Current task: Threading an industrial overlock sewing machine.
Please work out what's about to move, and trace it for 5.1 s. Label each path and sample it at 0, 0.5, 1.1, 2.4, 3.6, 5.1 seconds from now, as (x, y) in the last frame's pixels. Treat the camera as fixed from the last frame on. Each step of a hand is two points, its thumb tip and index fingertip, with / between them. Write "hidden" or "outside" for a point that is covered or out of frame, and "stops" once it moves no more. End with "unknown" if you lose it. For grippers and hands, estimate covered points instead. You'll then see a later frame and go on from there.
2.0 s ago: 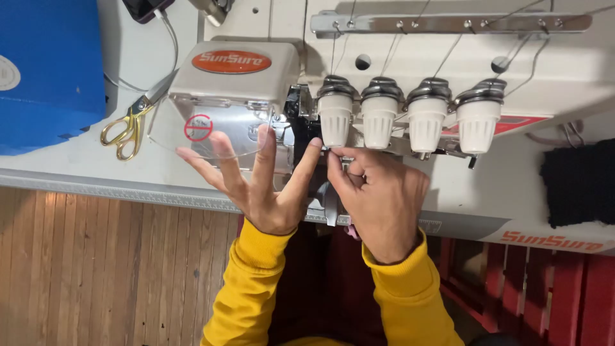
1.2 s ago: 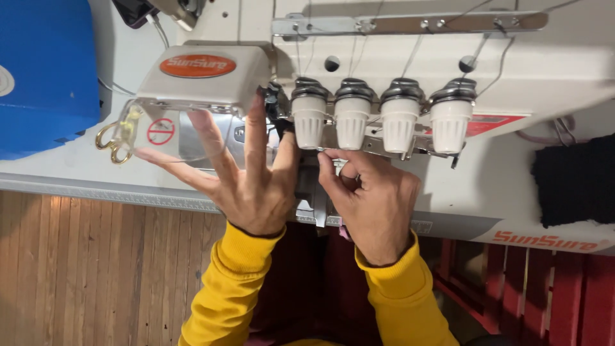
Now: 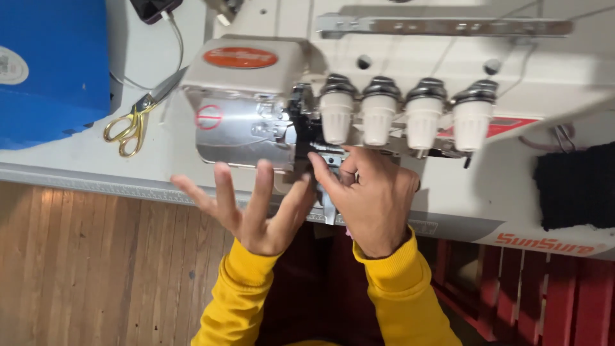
thin black sewing thread: (319, 159) (297, 187) (295, 182) (296, 187) (300, 193) (304, 187)
left hand: (308, 180)/(305, 179) (275, 218)/(268, 225) (270, 219)/(264, 225) (274, 218)/(266, 226) (280, 224)/(271, 224) (289, 223)/(280, 214)
right hand: (316, 157)/(341, 153) (329, 159)/(337, 155) (323, 155)/(331, 146) (328, 150)/(321, 124) (324, 169)/(329, 167) (317, 151)/(336, 169)

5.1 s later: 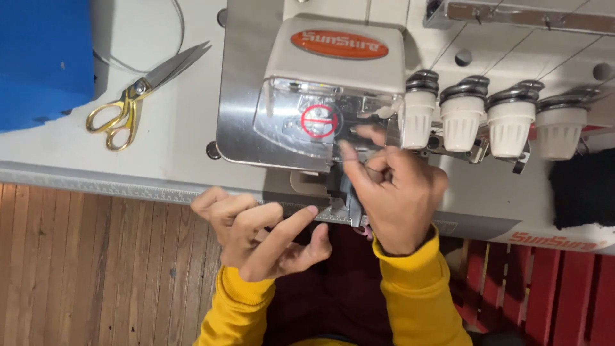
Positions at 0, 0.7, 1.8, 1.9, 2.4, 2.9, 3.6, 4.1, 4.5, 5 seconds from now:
thin black sewing thread: (334, 183) (336, 154) (354, 136) (355, 136) (358, 137) (352, 150) (358, 187) (353, 201) (358, 196) (360, 160)
left hand: (321, 220)/(314, 212) (314, 221)/(306, 215) (316, 222)/(306, 216) (320, 215)/(308, 209) (352, 147)/(344, 122) (341, 146)/(340, 130) (349, 139)/(345, 133) (313, 136)/(336, 124) (342, 139)/(343, 140) (324, 184)/(319, 185)
right hand: (347, 144)/(372, 164) (353, 137)/(358, 117) (349, 139)/(358, 128) (348, 143)/(364, 128) (361, 145)/(371, 133) (356, 175)/(369, 151) (359, 212)/(370, 201) (355, 232)/(368, 229) (357, 219)/(372, 209) (360, 161)/(372, 162)

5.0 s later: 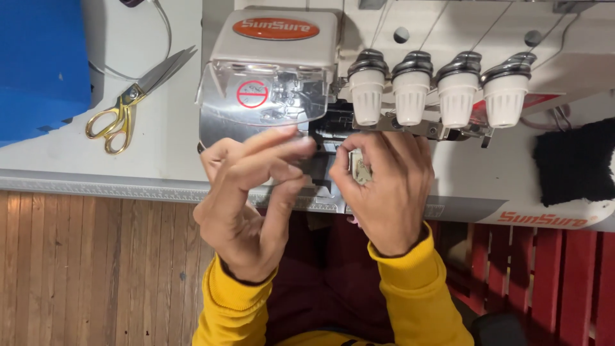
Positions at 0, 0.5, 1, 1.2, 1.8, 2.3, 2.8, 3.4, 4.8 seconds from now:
thin black sewing thread: (340, 149) (350, 161) (333, 143) (329, 136) (328, 143) (355, 150) (307, 200) (307, 199) (338, 156)
left hand: (297, 169)/(289, 168) (291, 306)/(287, 298) (296, 338)/(303, 317) (307, 322)/(302, 306) (294, 319)/(288, 303) outside (272, 330)/(271, 328) (276, 317)/(271, 320) (299, 288)/(284, 282)
right hand: (342, 151)/(351, 150) (352, 166)/(360, 163) (333, 153)/(346, 136) (321, 140)/(335, 127) (332, 144)/(342, 144) (356, 157)/(372, 152) (344, 149)/(348, 128) (343, 155)/(350, 147) (344, 161)/(354, 159)

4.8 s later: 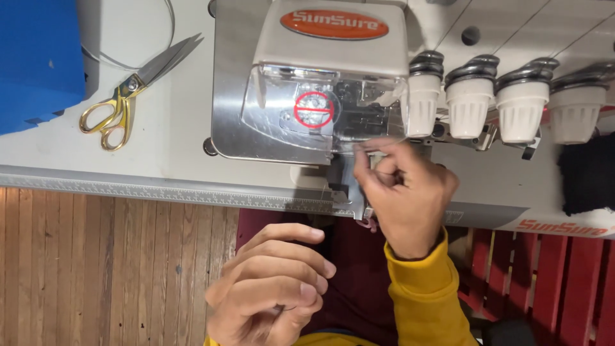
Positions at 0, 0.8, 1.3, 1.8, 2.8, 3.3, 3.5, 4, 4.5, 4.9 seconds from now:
thin black sewing thread: (354, 146) (361, 138) (370, 162) (355, 219) (340, 290) (326, 282) (349, 299) outside (382, 273) (385, 245)
left hand: (321, 290)/(304, 282) (338, 327)/(321, 313) (343, 175)/(365, 122) (348, 259)/(347, 243) unknown
right hand: (359, 151)/(371, 149) (363, 140)/(374, 142) (365, 165)/(377, 150) (354, 227)/(357, 212) outside outside outside outside outside (467, 341)/(469, 341)

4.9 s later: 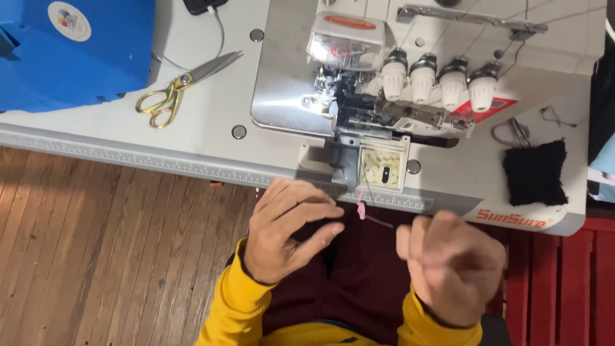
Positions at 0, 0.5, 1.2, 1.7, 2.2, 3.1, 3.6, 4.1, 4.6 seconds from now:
thin black sewing thread: (370, 197) (374, 181) (373, 169) (369, 167) (367, 180) (369, 179) (371, 177) (370, 176) (359, 154)
left hand: (341, 226)/(335, 210) (342, 224)/(337, 211) (347, 208)/(343, 198) (370, 215)/(348, 182) (390, 227)/(360, 165) (389, 226)/(355, 164) (384, 206)/(352, 159) (381, 208)/(348, 174) (385, 212)/(352, 172)
right hand: (428, 262)/(430, 265) (446, 255)/(445, 258) (379, 143)/(389, 141) (369, 145)/(375, 144) (363, 157)/(374, 146) (360, 153)/(372, 134) (360, 154)/(370, 135) (363, 155)/(374, 138) (358, 158)/(368, 142)

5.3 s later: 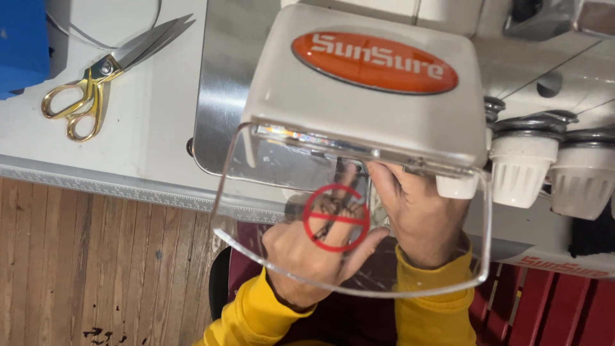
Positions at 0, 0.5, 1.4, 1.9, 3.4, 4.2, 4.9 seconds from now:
thin black sewing thread: (368, 165) (360, 150) (366, 145) (362, 153) (366, 170) (378, 208) (361, 142)
left hand: (384, 237)/(355, 194) (386, 228)/(355, 173) (378, 228)/(356, 178) (376, 220)/(359, 177) (385, 241)/(364, 201) (379, 240)/(360, 202) (383, 235)/(362, 204)
right hand: (366, 167)/(382, 146) (362, 155)/(378, 144) (367, 148)/(379, 137) (367, 157)/(384, 131) (375, 187)/(371, 151) (395, 225)/(398, 189) (367, 150)/(372, 138)

